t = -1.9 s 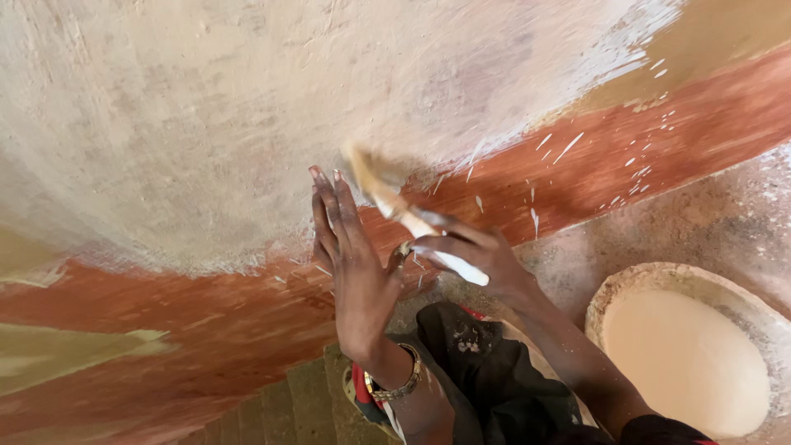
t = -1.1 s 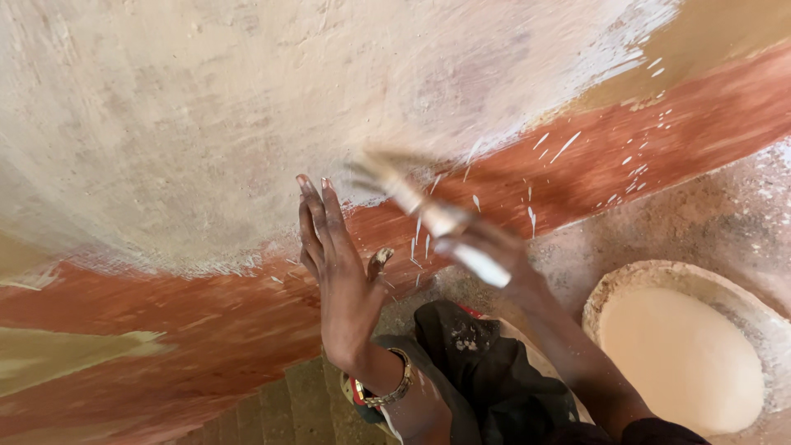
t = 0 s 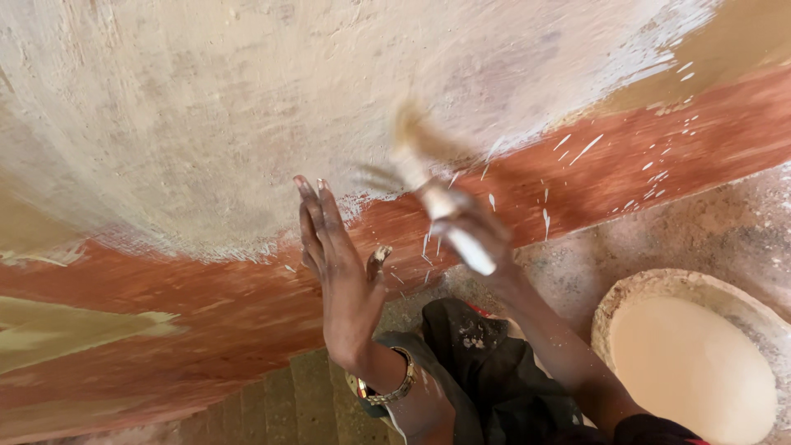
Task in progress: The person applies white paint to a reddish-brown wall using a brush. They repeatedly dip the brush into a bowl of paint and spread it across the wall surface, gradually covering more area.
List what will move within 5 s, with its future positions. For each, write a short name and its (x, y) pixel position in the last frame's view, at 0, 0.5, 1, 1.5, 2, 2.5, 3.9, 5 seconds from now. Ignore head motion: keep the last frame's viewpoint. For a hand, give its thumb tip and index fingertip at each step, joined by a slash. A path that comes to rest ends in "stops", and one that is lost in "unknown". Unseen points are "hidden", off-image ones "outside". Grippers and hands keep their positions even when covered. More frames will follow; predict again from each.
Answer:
paintbrush with white handle: (433, 195) (526, 145) (579, 120) (438, 178) (395, 201) (576, 126) (744, 219) (680, 341)
left hand: (386, 252)/(324, 186) (387, 251)/(328, 187) (381, 256)/(319, 189) (374, 256)/(308, 194) (359, 254)/(295, 197) (372, 259)/(308, 195) (588, 256)/(611, 182) (618, 303)/(646, 279)
right hand: (436, 231)/(436, 222) (486, 201)/(489, 194) (529, 171)/(538, 159) (442, 211)/(440, 201) (401, 237)/(396, 229) (509, 180)/(516, 175) (735, 227)/(741, 224) (681, 352)/(676, 342)

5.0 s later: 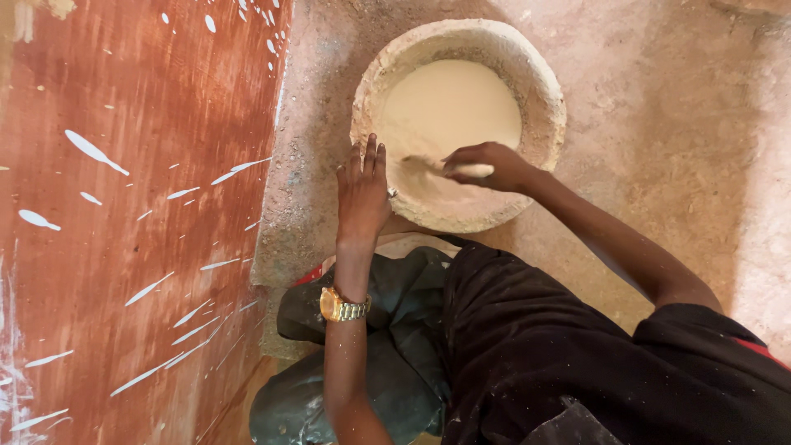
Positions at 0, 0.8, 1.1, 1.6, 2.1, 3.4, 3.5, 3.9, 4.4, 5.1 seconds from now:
paintbrush with white handle: (447, 169) (465, 106) (451, 115) (431, 130) (420, 123) (454, 134) (455, 136) (461, 138) (486, 125) outside
left hand: (383, 190)/(378, 145) (397, 176)/(402, 133) (457, 217)/(478, 191) outside (453, 437)/(470, 407) (508, 344)/(500, 334) (500, 373)/(489, 352) (500, 377)/(508, 350) (494, 354)/(496, 334) outside/(391, 437)
right hand: (454, 181)/(447, 172) (471, 110)/(466, 110) (461, 113)/(457, 114) (438, 128)/(436, 126) (428, 119)/(428, 118) (457, 118)/(456, 122) (458, 120)/(457, 120) (464, 121)/(462, 123) (474, 111)/(477, 106) (37, 261)/(13, 191)

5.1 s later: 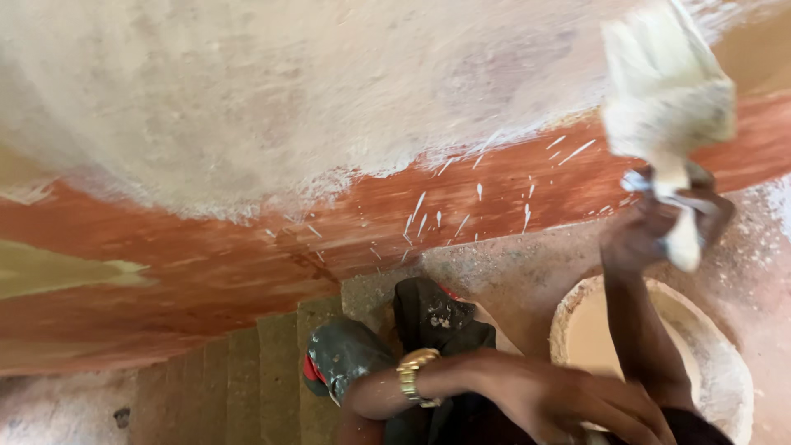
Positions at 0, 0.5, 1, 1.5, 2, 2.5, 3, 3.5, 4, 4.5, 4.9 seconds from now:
paintbrush with white handle: (669, 142) (401, 179) (581, 55) (370, 189) (365, 124) (313, 112) (241, 202) (175, 190) (142, 192) (96, 188) (117, 205)
left hand: outside/(649, 444) (282, 241)/(241, 186) (331, 238)/(268, 177) (294, 240)/(220, 188) (296, 244)/(217, 190) (267, 257)/(167, 207) (224, 252)/(117, 208) (175, 262)/(79, 221) (186, 276)/(81, 227) (174, 284)/(61, 250) (167, 279)/(30, 259)
right hand: (656, 195)/(683, 174) (418, 212)/(414, 197) (504, 105)/(511, 91) (398, 208)/(374, 209) (369, 166)/(366, 144) (325, 146)/(317, 135) (278, 205)/(243, 218) (196, 225)/(184, 208) (156, 241)/(131, 225) (140, 216)/(94, 211) (161, 214)/(125, 224)

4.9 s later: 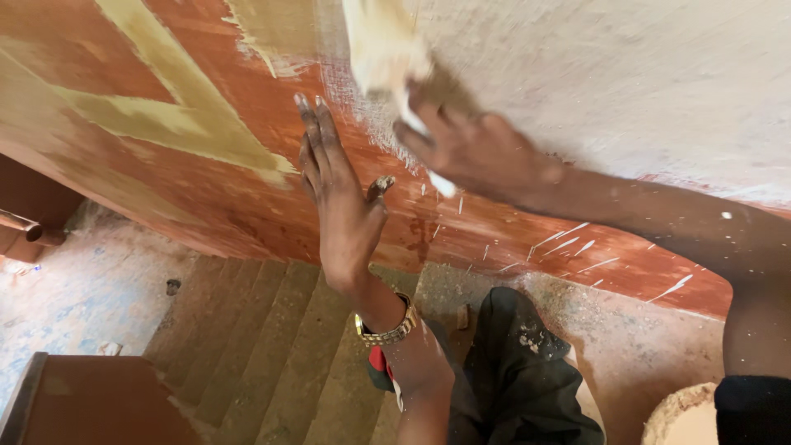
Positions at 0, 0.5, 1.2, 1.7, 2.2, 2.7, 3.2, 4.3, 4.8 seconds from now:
paintbrush with white handle: (404, 94) (517, 16) (456, 49) (388, 147) (556, 35) (433, 141) (548, 74) (486, 56) (481, 72)
left hand: (379, 179)/(320, 106) (382, 181)/(318, 106) (380, 164)/(308, 98) (360, 174)/(302, 94) (373, 175)/(316, 103) (370, 177)/(319, 100) (375, 182)/(332, 103) (391, 186)/(339, 111) (387, 189)/(346, 109)
right hand: (430, 120)/(398, 114) (499, 6)/outside (434, 67)/(435, 49) (408, 156)/(389, 150) (511, 13)/outside (441, 171)/(424, 147) (513, 1)/outside (492, 64)/(462, 47) (487, 105)/(484, 80)

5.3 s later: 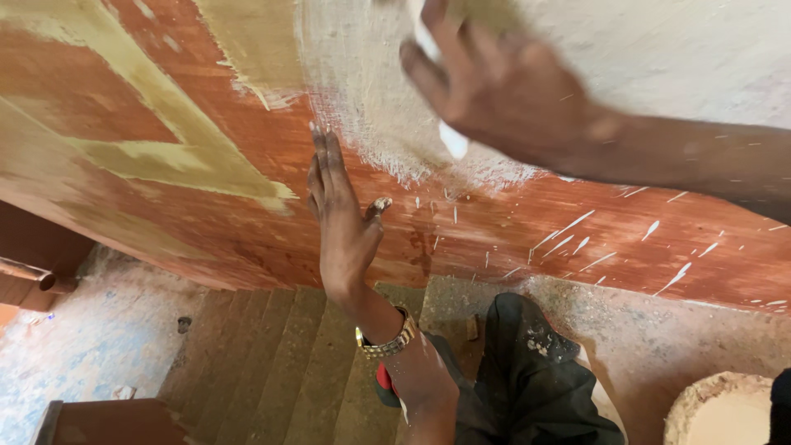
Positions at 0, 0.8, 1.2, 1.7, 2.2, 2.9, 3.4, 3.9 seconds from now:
paintbrush with white handle: (426, 37) (409, 50) (392, 168) (438, 65) (422, 124) (421, 161) (525, 60) (491, 37)
left hand: (377, 205)/(328, 132) (374, 201)/(309, 131) (371, 201)/(306, 132) (367, 201)/(305, 133) (370, 199)/(310, 128) (380, 199)/(327, 127) (383, 198)/(333, 127) (382, 197)/(335, 125)
right hand: (442, 47)/(416, 31) (421, 38)/(390, 31) (410, 170)/(387, 167) (423, 43)/(406, 19) (435, 149)/(421, 128) (454, 175)/(415, 168) (493, 85)/(495, 66) (491, 82)/(495, 63)

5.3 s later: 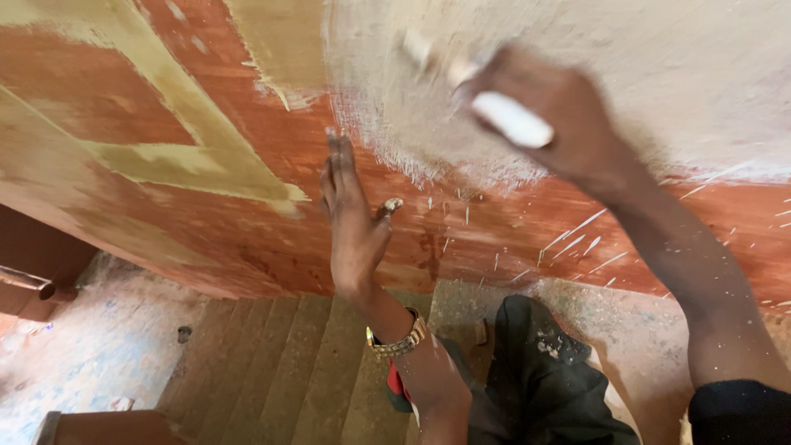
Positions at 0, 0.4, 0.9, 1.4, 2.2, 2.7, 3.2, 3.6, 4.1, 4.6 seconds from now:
paintbrush with white handle: (470, 84) (408, 111) (524, 60) (396, 149) (457, 107) (479, 159) (700, 78) (608, 156) (652, 130) (637, 146)
left hand: (392, 204)/(342, 135) (387, 209)/(333, 138) (390, 215)/(335, 143) (374, 218)/(324, 144) (380, 217)/(329, 142) (415, 211)/(414, 153) outside outside outside outside
right hand: (467, 117)/(465, 98) (437, 132)/(404, 129) (478, 46)/(482, 26) (408, 171)/(390, 157) (468, 135)/(452, 119) (527, 174)/(474, 173) (642, 102)/(659, 95) (610, 187)/(600, 172) (630, 170)/(641, 152) (628, 191)/(620, 172)

